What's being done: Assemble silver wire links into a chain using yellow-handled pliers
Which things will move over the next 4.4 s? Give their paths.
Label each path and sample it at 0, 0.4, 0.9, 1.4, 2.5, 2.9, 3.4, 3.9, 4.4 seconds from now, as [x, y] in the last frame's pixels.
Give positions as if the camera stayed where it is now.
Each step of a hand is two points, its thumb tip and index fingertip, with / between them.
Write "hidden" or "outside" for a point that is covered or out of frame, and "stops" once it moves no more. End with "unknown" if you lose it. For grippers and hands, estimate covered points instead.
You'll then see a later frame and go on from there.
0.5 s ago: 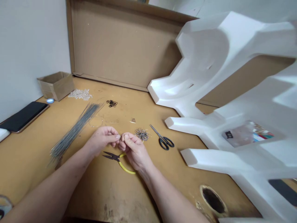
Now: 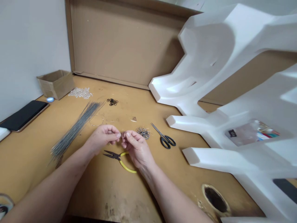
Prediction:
silver wire link chain: hidden [106, 141] [113, 136] [110, 137] [110, 140] [112, 143] [112, 144] [113, 146] [115, 148]
left hand: [123, 136]/[118, 135] [108, 128]/[105, 128] [112, 140]/[110, 140] [103, 130]/[104, 131] [108, 127]/[107, 128] [113, 133]/[111, 129] [116, 135]/[115, 130] [117, 137]/[116, 132] [119, 138]/[118, 136]
right hand: [125, 133]/[125, 136] [127, 131]/[127, 135] [126, 132]/[127, 135] [124, 133]/[125, 136] [126, 131]/[127, 135] [127, 131]/[127, 135] [128, 134]/[132, 137] [127, 135]/[130, 138] [123, 140]/[123, 144]

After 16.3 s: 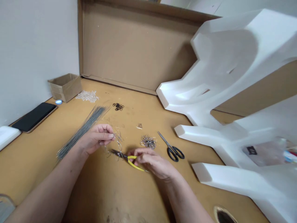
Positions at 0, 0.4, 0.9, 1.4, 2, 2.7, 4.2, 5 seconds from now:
yellow-handled pliers: [128, 159] [136, 145] [135, 154] [133, 155] [135, 157] [135, 158] [131, 155] [125, 163]
left hand: [115, 136]/[111, 134] [114, 134]/[110, 133] [113, 134]/[110, 133] [117, 138]/[113, 136] [119, 141]/[115, 139] [120, 142]/[116, 140] [118, 142]/[112, 140] [116, 137]/[111, 135]
right hand: [138, 159]/[137, 161] [151, 152]/[148, 152] [139, 163]/[142, 159] [134, 162]/[138, 162] [135, 161]/[139, 163] [135, 161]/[140, 163] [133, 160]/[137, 166] [125, 171]/[128, 170]

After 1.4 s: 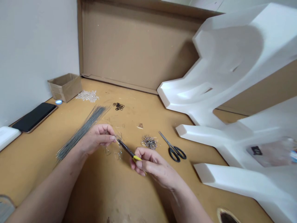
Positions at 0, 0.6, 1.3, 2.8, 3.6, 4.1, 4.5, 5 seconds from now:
yellow-handled pliers: [134, 156] [135, 158] [136, 158] [131, 156] [125, 164] [121, 166] stops
silver wire link chain: [116, 148] [117, 149] [117, 150] [114, 150] [116, 146] [119, 152] [121, 160] [122, 163]
left hand: [117, 138]/[113, 136] [119, 142]/[116, 139] [120, 142]/[116, 140] [119, 142]/[112, 140] [116, 137]/[111, 135] [119, 144]/[115, 141] [124, 152]/[121, 149] [124, 151]/[120, 149]
right hand: [135, 163]/[139, 162] [136, 162]/[139, 164] [136, 162]/[141, 164] [134, 160]/[138, 166] [126, 172]/[129, 171] [127, 156]/[126, 156] [128, 151]/[127, 155] [127, 153]/[126, 154]

